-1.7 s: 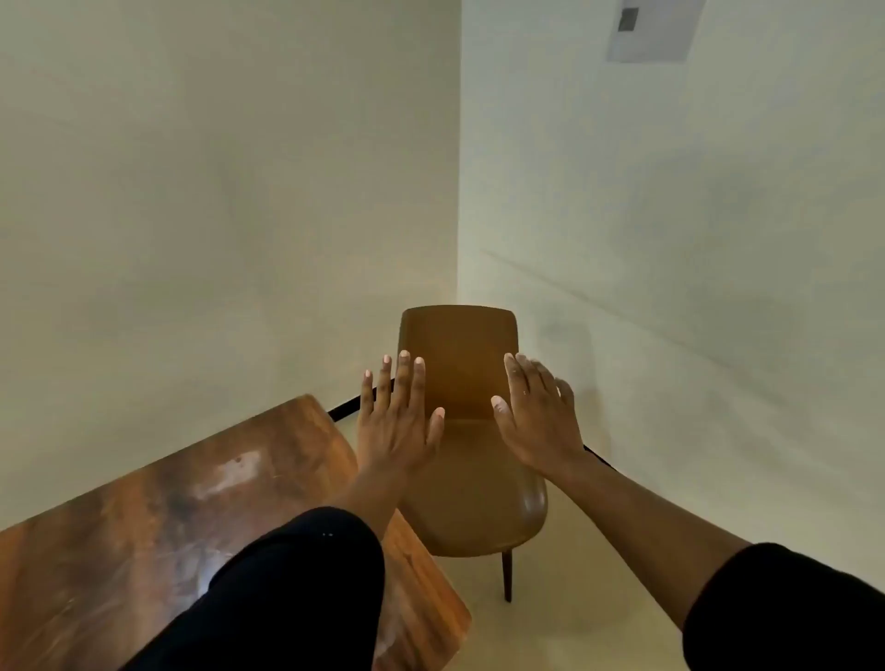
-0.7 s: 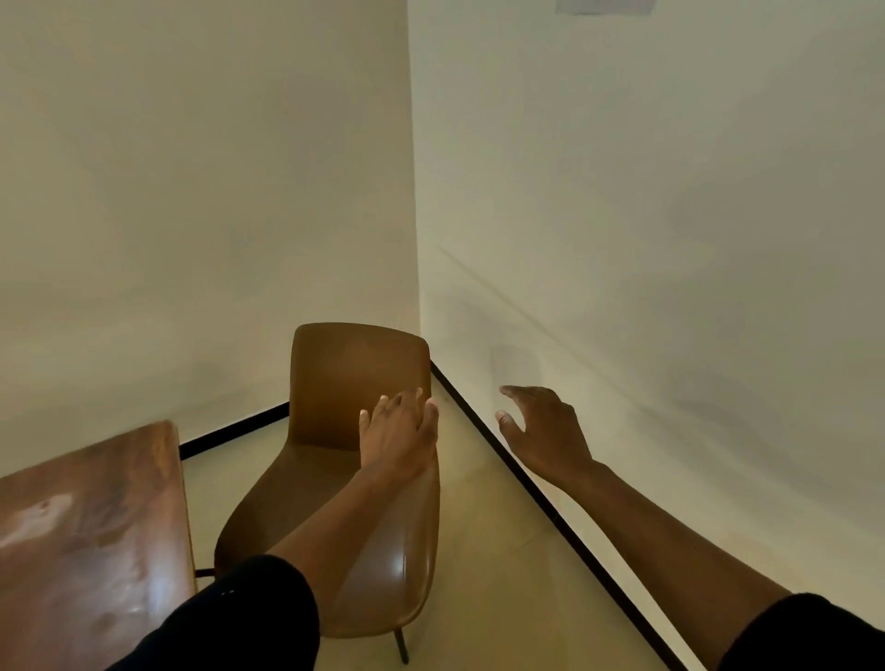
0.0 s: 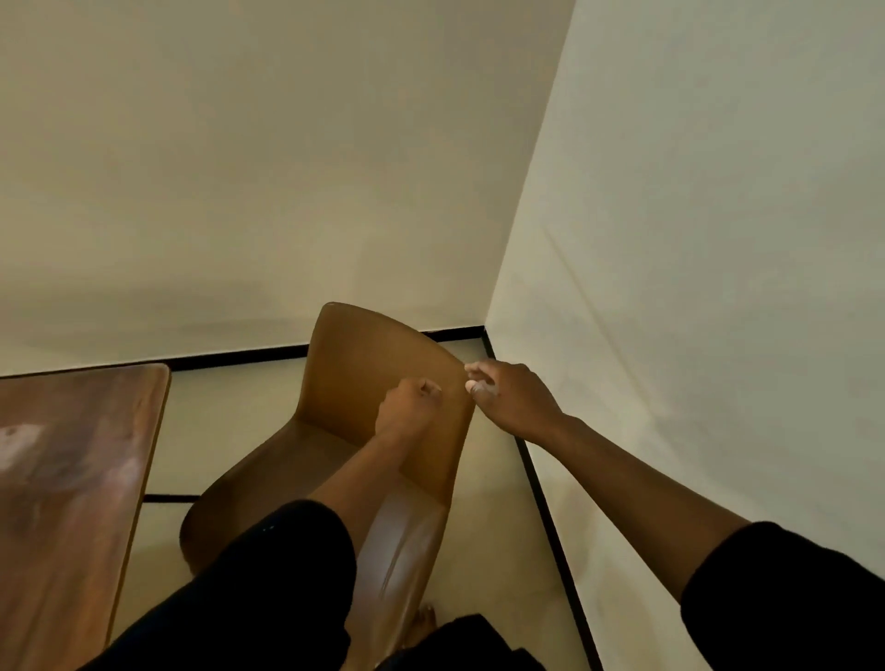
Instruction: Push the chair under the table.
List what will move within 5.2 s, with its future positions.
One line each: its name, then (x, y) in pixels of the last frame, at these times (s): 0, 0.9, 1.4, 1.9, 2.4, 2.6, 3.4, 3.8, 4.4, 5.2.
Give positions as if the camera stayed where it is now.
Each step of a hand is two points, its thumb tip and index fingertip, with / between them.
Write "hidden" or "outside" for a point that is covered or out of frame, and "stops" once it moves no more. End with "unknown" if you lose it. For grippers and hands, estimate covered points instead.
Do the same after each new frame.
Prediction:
brown plastic chair: (348, 454) (348, 454) (362, 475) (360, 474) (364, 483) (364, 484) (348, 511) (329, 529) (312, 546) (298, 546)
left hand: (432, 388)/(441, 397) (437, 376)/(433, 381) (418, 400)/(430, 406) (413, 455)/(413, 473) (443, 436)/(451, 450) (440, 442)/(447, 442) (441, 489)/(447, 479) (407, 562)/(413, 574) (350, 631)/(360, 646) (362, 503)/(365, 523)
right hand: (470, 384)/(466, 367) (403, 353)/(372, 330) (363, 349)/(331, 345) (326, 361)/(317, 361) (325, 369)/(321, 368) (320, 370)/(318, 367) (322, 380)/(323, 372) (331, 398)/(335, 392) (324, 419)/(334, 416) (357, 467)/(363, 465)

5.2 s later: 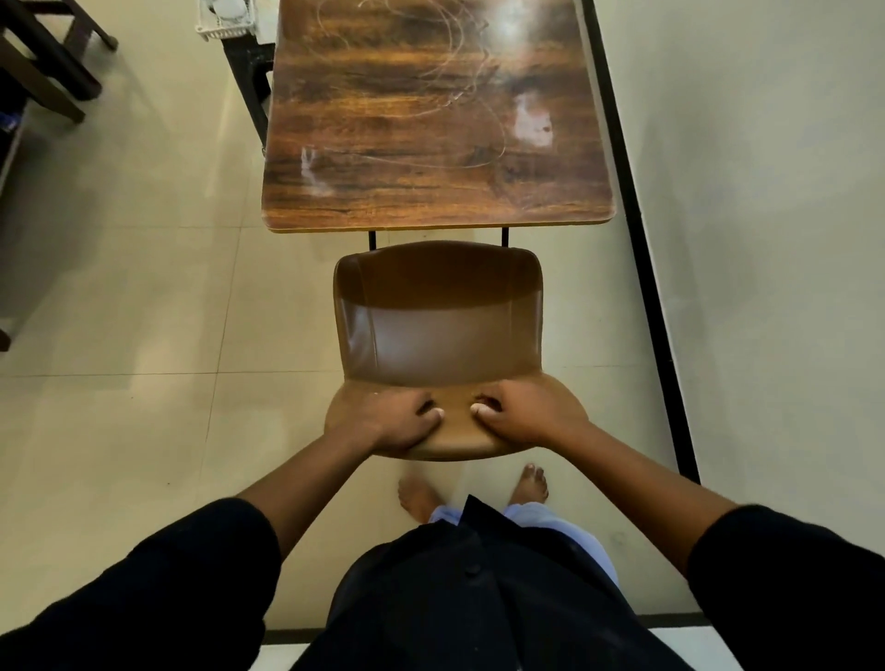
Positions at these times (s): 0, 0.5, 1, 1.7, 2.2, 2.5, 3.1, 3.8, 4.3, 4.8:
brown plastic chair: (445, 356) (445, 355) (446, 354) (452, 352) (401, 354) (401, 354) (401, 354) (401, 354) hidden hidden
left hand: (439, 408)/(427, 411) (415, 446)/(439, 400) (420, 436)/(443, 387) (437, 451)/(457, 398) (564, 388)/(571, 370) (689, 336)/(687, 323) (763, 194)/(776, 184) (721, 22)/(730, 19) outside outside
right hand: (475, 404)/(482, 411) (509, 448)/(483, 410) (520, 452)/(493, 419) (513, 440)/(490, 399) (619, 367)/(606, 363) (740, 327)/(725, 321) (829, 201)/(819, 198) (776, 16)/(768, 18) outside outside

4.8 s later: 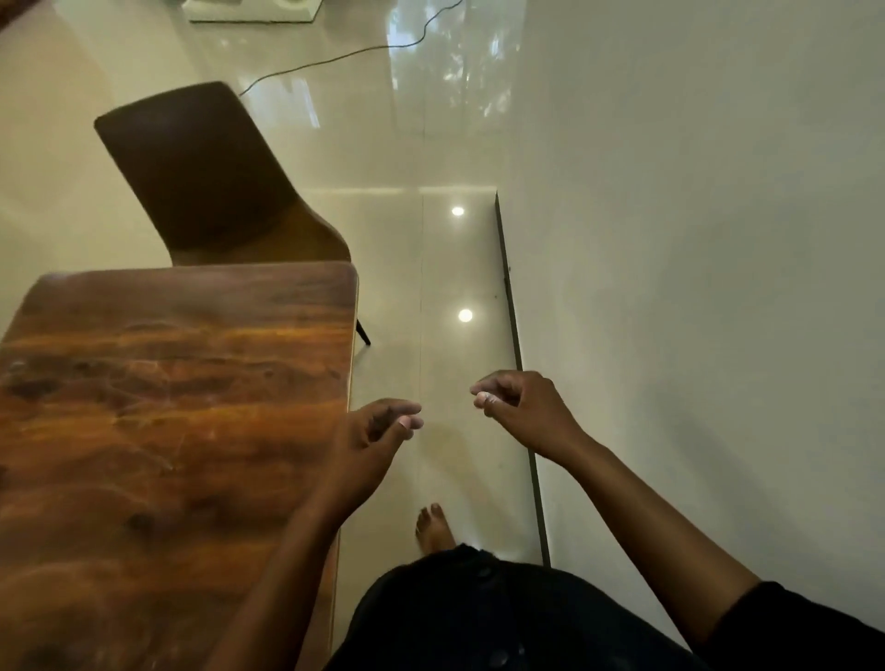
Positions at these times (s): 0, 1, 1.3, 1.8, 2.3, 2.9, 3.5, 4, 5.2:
left hand: (402, 421)/(415, 411) (377, 147)/(385, 141) (365, 110)/(373, 106) (318, 62)/(324, 58) (262, 50)/(263, 43) (213, 74)/(212, 69) (204, 115)/(218, 144) (236, 151)/(255, 158) (263, 145)/(268, 146)
right hand: (480, 398)/(473, 397) (421, 138)/(416, 140) (402, 98)/(399, 99) (343, 42)/(340, 45) (276, 30)/(275, 34) (191, 48)/(191, 56) (191, 128)/(188, 142) (139, 154)/(135, 168) (134, 153)/(134, 158)

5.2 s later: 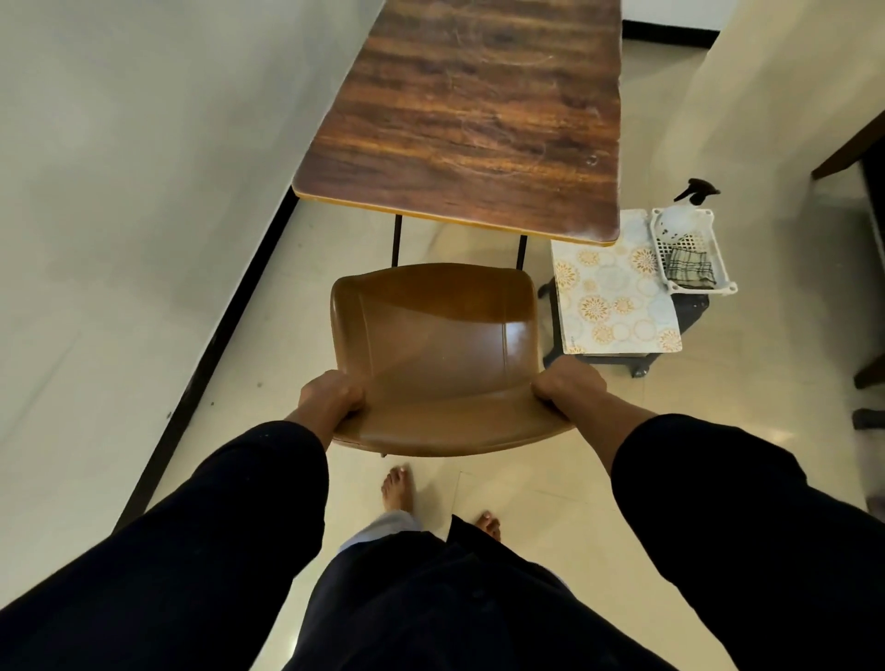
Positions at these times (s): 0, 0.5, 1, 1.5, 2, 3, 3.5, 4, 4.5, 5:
brown plastic chair: (442, 367) (433, 334) (424, 346) (427, 345) (425, 339) (422, 348) (452, 301) stops
left hand: (351, 394)/(345, 399) (328, 320)/(321, 321) (318, 327)/(311, 329) (364, 342)/(355, 340) (346, 384)/(395, 354) (328, 396)/(384, 368) (409, 361)/(439, 347) (568, 398)/(593, 389) (724, 377)/(749, 367) (836, 293)/(865, 293)
right hand: (547, 389)/(551, 391) (503, 348)/(508, 350) (479, 353)/(482, 358) (435, 357)/(447, 372) (434, 396)/(426, 368) (426, 407)/(413, 379) (455, 372)/(454, 361) (648, 415)/(642, 409) (812, 407)/(802, 399) outside

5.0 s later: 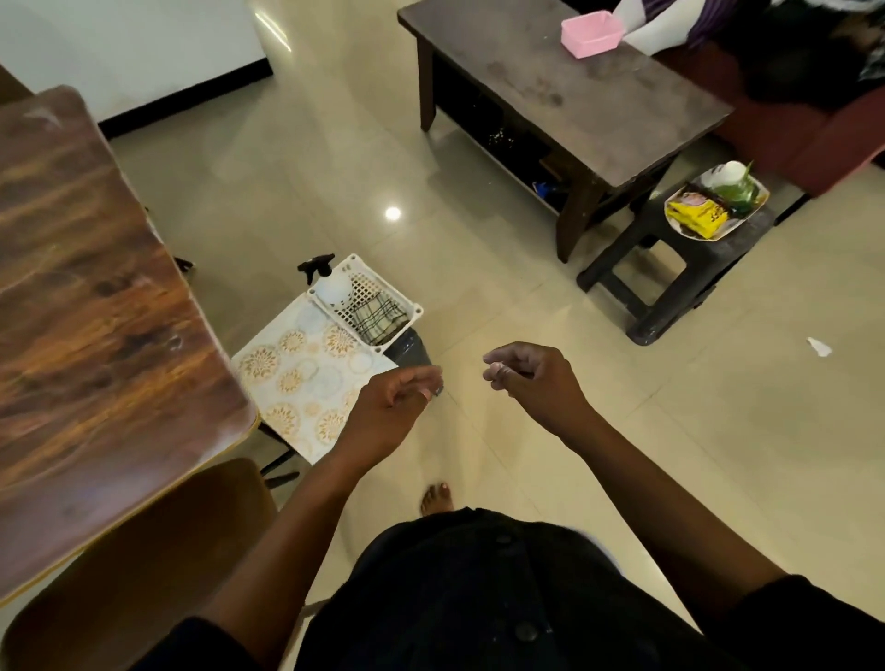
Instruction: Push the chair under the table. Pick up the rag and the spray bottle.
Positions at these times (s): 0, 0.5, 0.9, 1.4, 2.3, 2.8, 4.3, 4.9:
left hand: (422, 394)/(442, 373) (458, 264)/(472, 245) (480, 185)/(483, 166) (396, 126)/(396, 107) (250, 83)/(238, 74) (196, 125)/(175, 113) (339, 230)/(338, 242) (371, 292)/(387, 297)
right hand: (495, 367)/(486, 365) (520, 244)/(512, 240) (522, 153)/(516, 153) (431, 80)/(426, 81) (238, 34)/(235, 37) (154, 85)/(153, 88) (311, 262)/(315, 265) (356, 305)/(372, 316)

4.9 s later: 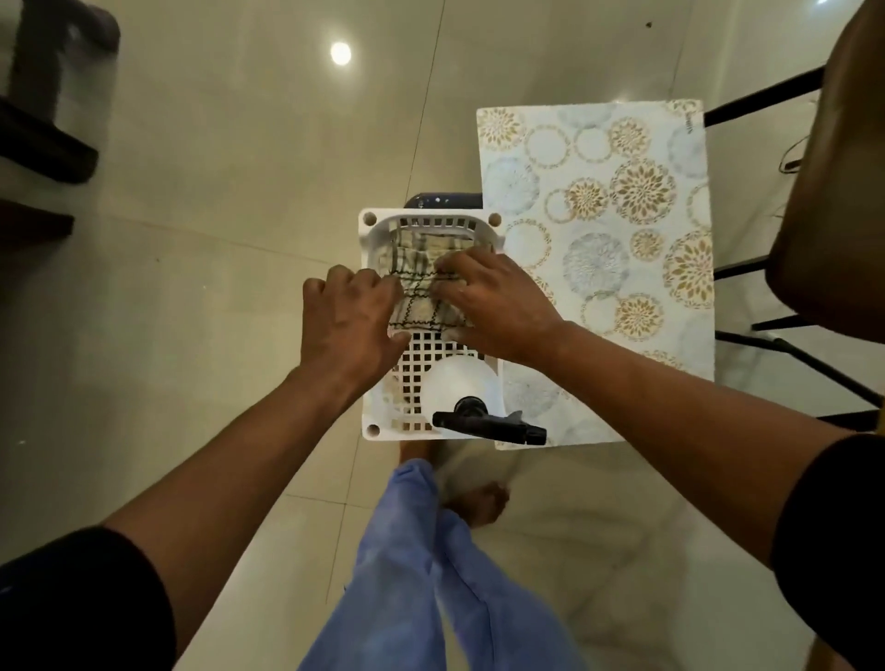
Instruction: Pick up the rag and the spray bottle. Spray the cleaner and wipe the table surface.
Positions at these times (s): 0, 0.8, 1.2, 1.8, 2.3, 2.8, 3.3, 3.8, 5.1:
checked cloth rag: (426, 281) (434, 269) (459, 235) (562, 281) (683, 347) outside outside outside outside
white spray bottle with black nozzle: (465, 397) (465, 397) (465, 397) (467, 423) (516, 491) outside outside outside outside
left hand: (406, 331)/(388, 298) (437, 268)/(437, 262) (389, 317)/(433, 297) (514, 441)/(538, 387) (625, 504)/(674, 485) unknown
right hand: (451, 331)/(442, 292) (431, 325)/(445, 259) (469, 252)/(460, 251) (559, 292)/(555, 271) (703, 371)/(703, 337) outside outside outside outside

